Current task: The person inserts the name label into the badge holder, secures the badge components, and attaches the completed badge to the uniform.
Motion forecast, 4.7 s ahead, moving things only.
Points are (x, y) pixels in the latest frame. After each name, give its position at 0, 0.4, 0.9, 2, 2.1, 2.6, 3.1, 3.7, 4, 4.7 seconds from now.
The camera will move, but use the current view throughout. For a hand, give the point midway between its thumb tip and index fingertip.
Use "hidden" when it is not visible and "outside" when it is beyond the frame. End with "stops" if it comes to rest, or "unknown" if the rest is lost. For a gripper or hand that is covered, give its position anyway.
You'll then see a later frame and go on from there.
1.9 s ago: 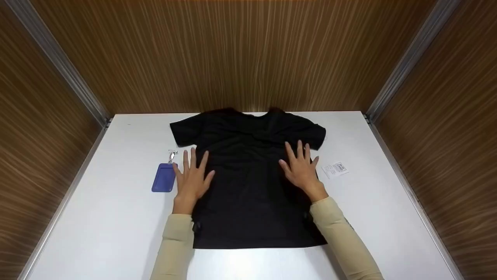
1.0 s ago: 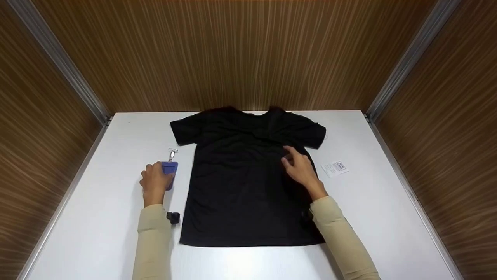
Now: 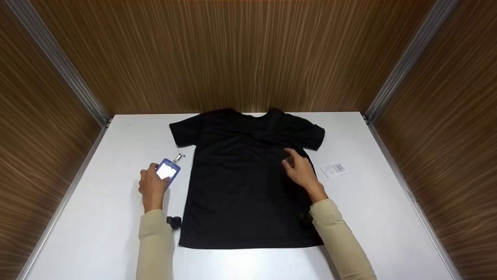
blue badge holder: (165, 173) (167, 169) (184, 162) (227, 168) (230, 168) (236, 171) (239, 173) (242, 174) stops
metal badge clip with clear strap: (179, 158) (182, 156) (201, 148) (250, 159) (253, 160) (261, 165) (263, 169) (266, 172) stops
left hand: (167, 170) (166, 164) (182, 156) (226, 159) (229, 159) (237, 162) (239, 163) (243, 165) stops
right hand: (287, 153) (288, 153) (286, 153) (279, 159) (278, 159) (275, 157) (273, 157) (270, 163) (269, 166) (271, 171)

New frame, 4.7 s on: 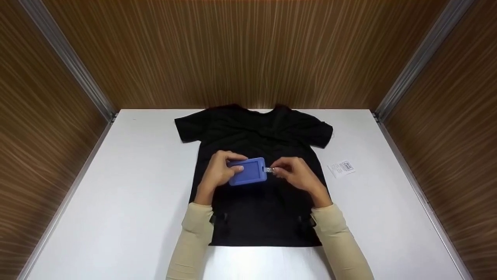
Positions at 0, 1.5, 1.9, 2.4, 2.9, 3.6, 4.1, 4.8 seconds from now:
blue badge holder: (248, 171) (248, 170) (248, 170) (249, 167) (257, 165) (261, 168) (261, 164) (261, 174)
left hand: (248, 162) (249, 162) (249, 163) (249, 166) (250, 166) (263, 164) (266, 160) (267, 162)

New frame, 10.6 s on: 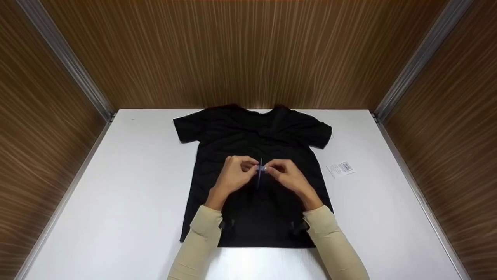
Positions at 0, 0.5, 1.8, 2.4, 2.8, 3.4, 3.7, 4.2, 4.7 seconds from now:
blue badge holder: (259, 173) (263, 172) (259, 171) (255, 165) (253, 165) stops
metal badge clip with clear strap: (263, 168) (266, 166) (271, 166) (277, 163) (278, 164) (279, 162) (280, 163) (281, 169) (282, 172)
right hand: (269, 167) (272, 166) (277, 165) (282, 162) (284, 163) (288, 161) (291, 161) (290, 167) (292, 169)

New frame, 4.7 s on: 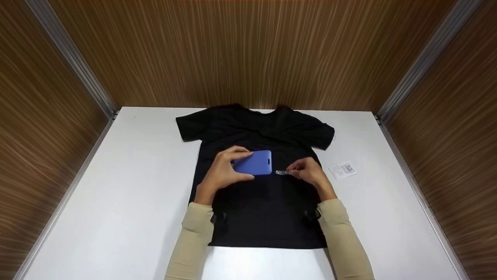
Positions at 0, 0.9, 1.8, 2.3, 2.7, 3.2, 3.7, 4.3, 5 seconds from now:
right hand: (294, 170) (298, 172) (298, 171) (298, 171) (298, 169) (296, 163) (294, 160) (291, 156) (287, 155)

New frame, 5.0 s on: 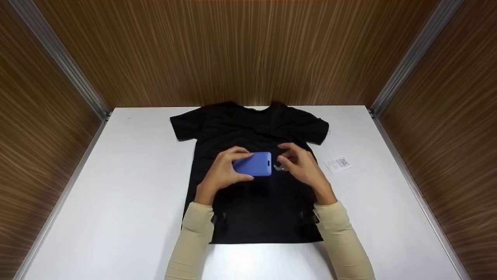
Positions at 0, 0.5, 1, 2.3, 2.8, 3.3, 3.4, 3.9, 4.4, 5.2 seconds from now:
right hand: (282, 151) (281, 153) (278, 155) (272, 158) stops

